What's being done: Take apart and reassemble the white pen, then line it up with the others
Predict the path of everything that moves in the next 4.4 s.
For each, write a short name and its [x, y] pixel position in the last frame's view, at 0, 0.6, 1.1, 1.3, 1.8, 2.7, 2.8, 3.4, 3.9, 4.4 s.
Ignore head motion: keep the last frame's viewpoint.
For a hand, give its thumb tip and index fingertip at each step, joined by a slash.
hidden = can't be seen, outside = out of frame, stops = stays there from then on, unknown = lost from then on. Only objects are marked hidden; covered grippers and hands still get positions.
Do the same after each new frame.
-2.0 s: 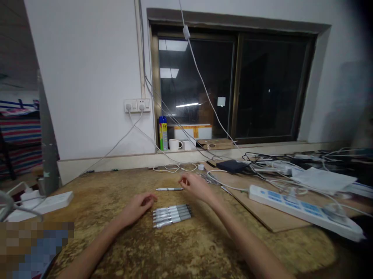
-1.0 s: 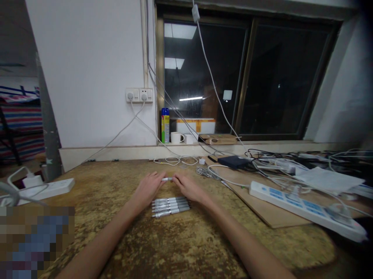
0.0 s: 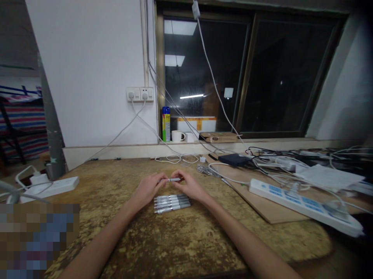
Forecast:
white pen: [170, 180] [169, 180] [169, 180] [168, 181] [160, 177] [160, 178] [159, 178] [157, 178] [155, 176] [154, 176]
thin pen refill: hidden hidden hidden hidden [171, 174] [171, 176] [171, 176] [172, 175] [179, 169] [177, 170]
gray pen grip tip: hidden hidden [180, 178] [177, 178] [182, 171] [180, 181] [180, 181] [182, 179] [186, 174] [185, 174]
left hand: [168, 180]/[168, 183] [169, 180]/[167, 187] [168, 177]/[166, 190] [168, 178]/[166, 190] [166, 178]/[170, 176] [166, 178]/[168, 176] [166, 178]/[169, 176] [162, 178]/[166, 175] [160, 176]/[162, 173] [159, 176]/[161, 174]
right hand: [171, 182]/[171, 179] [171, 180]/[170, 180] [174, 182]/[174, 183] [175, 182]/[175, 185] [180, 171]/[178, 170] [178, 172]/[179, 181] [177, 174]/[178, 180] [180, 173]/[179, 178] [185, 168]/[184, 172] [183, 170]/[183, 171]

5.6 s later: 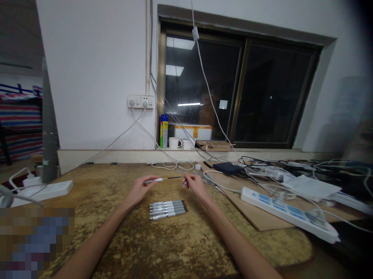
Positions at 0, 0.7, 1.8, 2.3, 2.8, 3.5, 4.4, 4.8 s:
white pen: [154, 181] [155, 182] [157, 183] [159, 185] [161, 186] [161, 185] [161, 185] [159, 180]
thin pen refill: [175, 177] [169, 182] hidden hidden hidden hidden hidden hidden
gray pen grip tip: [185, 184] [175, 186] [173, 181] [173, 184] hidden hidden hidden hidden
left hand: [159, 181]/[161, 179] [161, 183]/[163, 181] [162, 184]/[165, 183] [164, 186]/[165, 185] [165, 186]/[167, 185] [165, 186]/[167, 185] [165, 186]/[165, 183] [161, 180]/[159, 177]
right hand: [184, 171]/[183, 183] [173, 180]/[172, 185] [171, 182]/[168, 180] [170, 183]/[168, 182] [171, 182]/[167, 181] [173, 181]/[169, 180] [171, 181]/[168, 181] [167, 184]/[165, 184]

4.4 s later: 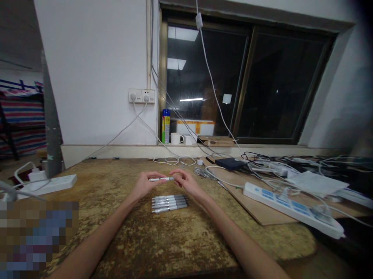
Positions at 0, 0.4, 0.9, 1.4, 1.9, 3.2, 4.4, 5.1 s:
white pen: [163, 179] [160, 175] [166, 186] [183, 175] [186, 174] [187, 173] [168, 193] [168, 193]
left hand: [166, 180]/[166, 178] [163, 174]/[160, 171] [171, 184]/[173, 185] [155, 175]/[158, 174] [156, 178]/[159, 176] [157, 178]/[161, 177] [162, 193]/[162, 195] [159, 182]/[162, 185]
right hand: [173, 176]/[169, 175] [169, 179]/[166, 178] [170, 172]/[168, 173] [191, 162]/[188, 163] [196, 160]/[193, 163] [192, 164]/[194, 162] [178, 193]/[175, 193] [183, 183]/[181, 191]

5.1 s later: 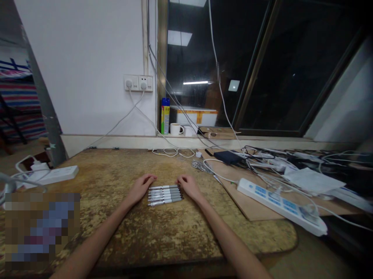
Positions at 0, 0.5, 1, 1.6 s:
white pen: [164, 187] [163, 188] [166, 188] [165, 175]
row of white and gray pens: [165, 196] [164, 197] [166, 196] [165, 182]
left hand: [155, 177]/[158, 179] [156, 183]/[159, 182] [152, 180]/[157, 177] [155, 167]/[159, 165]
right hand: [179, 178]/[177, 185] [175, 184]/[171, 185] [179, 180]/[174, 176] [176, 169]/[172, 166]

